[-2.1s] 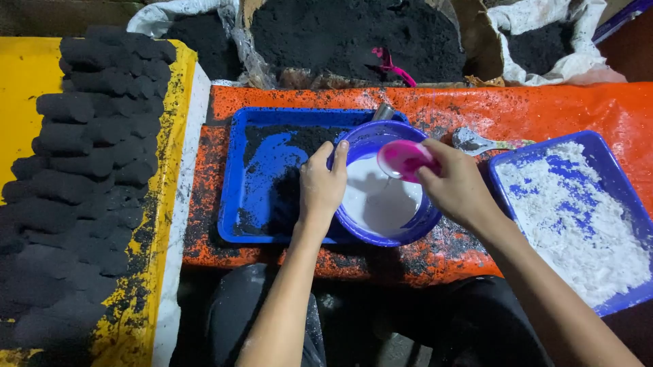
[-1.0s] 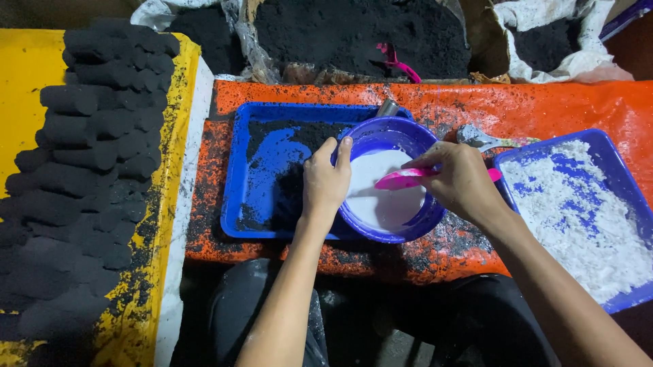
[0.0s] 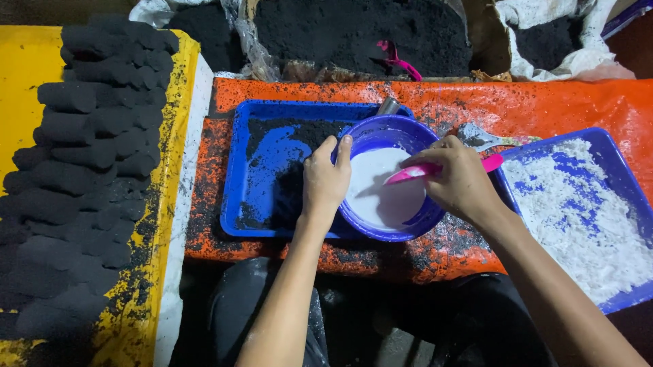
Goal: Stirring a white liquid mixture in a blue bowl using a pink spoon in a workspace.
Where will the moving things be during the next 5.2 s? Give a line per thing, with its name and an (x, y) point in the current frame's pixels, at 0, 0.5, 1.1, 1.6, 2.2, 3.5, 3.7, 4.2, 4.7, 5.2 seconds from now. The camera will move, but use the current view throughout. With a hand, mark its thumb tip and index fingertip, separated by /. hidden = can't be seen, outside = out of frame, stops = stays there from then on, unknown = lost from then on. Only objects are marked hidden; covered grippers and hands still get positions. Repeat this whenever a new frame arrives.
round blue bowl: (391, 178) (390, 179) (392, 179) (386, 189) stops
pink plastic spoon: (420, 171) (414, 168) (416, 150) (408, 188) (384, 204) (373, 174) (364, 195) (397, 151) (405, 167) (408, 196)
left hand: (351, 138)/(337, 139) (349, 138)/(339, 139) (352, 140)/(346, 144) (345, 145)/(339, 166) (340, 145)/(337, 165) (342, 146)/(335, 169) (340, 148)/(332, 170) (347, 146)/(338, 167) stops
right hand: (423, 174)/(408, 166) (418, 172)/(401, 156) (436, 160)/(430, 146) (421, 194)/(422, 203) (387, 212)/(394, 224) (372, 184)/(377, 191) (379, 212)/(385, 213) (420, 167)/(417, 149) (434, 173)/(435, 179) (424, 210)/(435, 214)

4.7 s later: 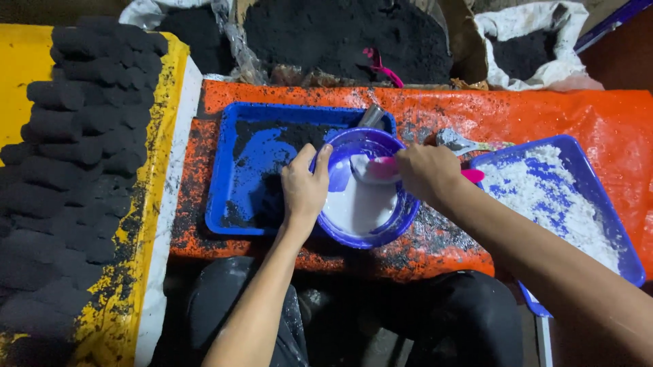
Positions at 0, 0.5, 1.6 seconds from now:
pink plastic spoon: (388, 169) (390, 197) (362, 207)
right hand: (414, 175)/(416, 181) (405, 210)/(416, 215) (377, 216)/(380, 221)

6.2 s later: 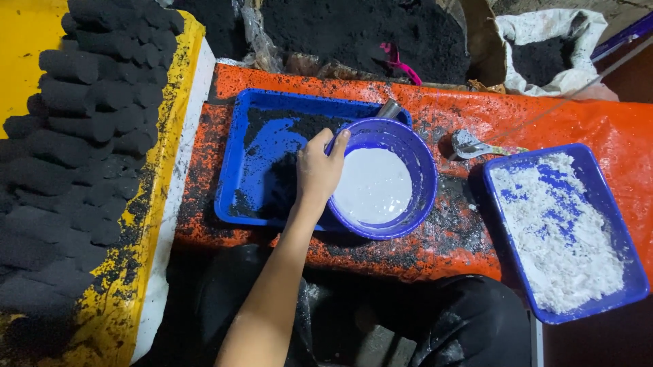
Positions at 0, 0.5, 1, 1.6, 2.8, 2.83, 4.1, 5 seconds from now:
pink plastic spoon: hidden hidden hidden (412, 174) (381, 178) (379, 179) (408, 170) (357, 201)

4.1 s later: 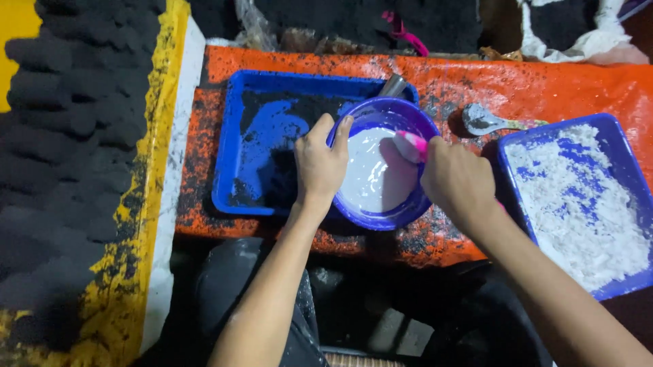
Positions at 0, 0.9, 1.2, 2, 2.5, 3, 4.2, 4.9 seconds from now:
pink plastic spoon: (415, 147) (361, 183) (387, 177) (421, 156) stops
right hand: (437, 165)/(439, 160) (382, 206)/(385, 203) (404, 193)/(403, 179) (369, 192)/(365, 183) (368, 194)/(370, 185) (379, 185)/(376, 172) (386, 176)/(389, 161) (388, 163)/(385, 147)

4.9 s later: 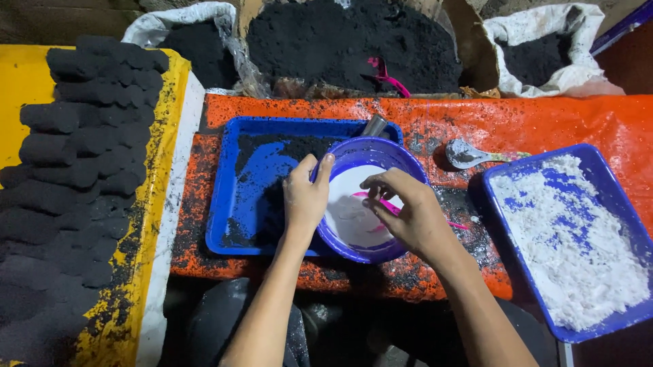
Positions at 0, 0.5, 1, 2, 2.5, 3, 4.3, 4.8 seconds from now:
round blue bowl: (371, 200) (372, 201) (371, 195) (365, 177) (362, 174) (367, 182) (371, 183) (377, 184)
pink plastic spoon: (390, 208) (386, 210) (375, 209) (381, 189) (382, 173) (400, 163) (389, 186) (393, 184)
left hand: (330, 158)/(322, 184) (329, 157)/(322, 183) (328, 156)/(321, 181) (314, 150)/(313, 163) (310, 149)/(310, 172) (321, 154)/(316, 178) (325, 152)/(316, 178) (330, 153)/(320, 177)
right hand: (366, 203)/(362, 189) (383, 212)/(393, 214) (387, 220)/(393, 222) (400, 194)/(396, 180) (405, 172)/(405, 164) (417, 168)/(421, 163) (388, 194)/(400, 197) (383, 192)/(391, 188)

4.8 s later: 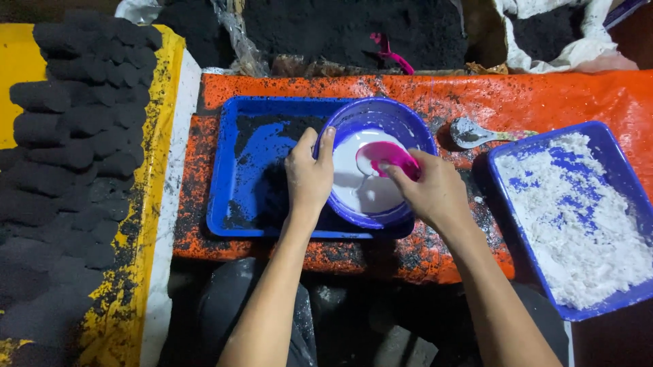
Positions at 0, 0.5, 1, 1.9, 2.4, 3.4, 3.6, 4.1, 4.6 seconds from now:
right hand: (384, 171)/(392, 167) (404, 169)/(401, 171) (389, 162)/(401, 182) (386, 168)/(391, 174) (377, 174)/(395, 186) (406, 176)/(403, 163) (389, 178)/(401, 171) (380, 183)/(405, 160) (387, 188)/(393, 168)

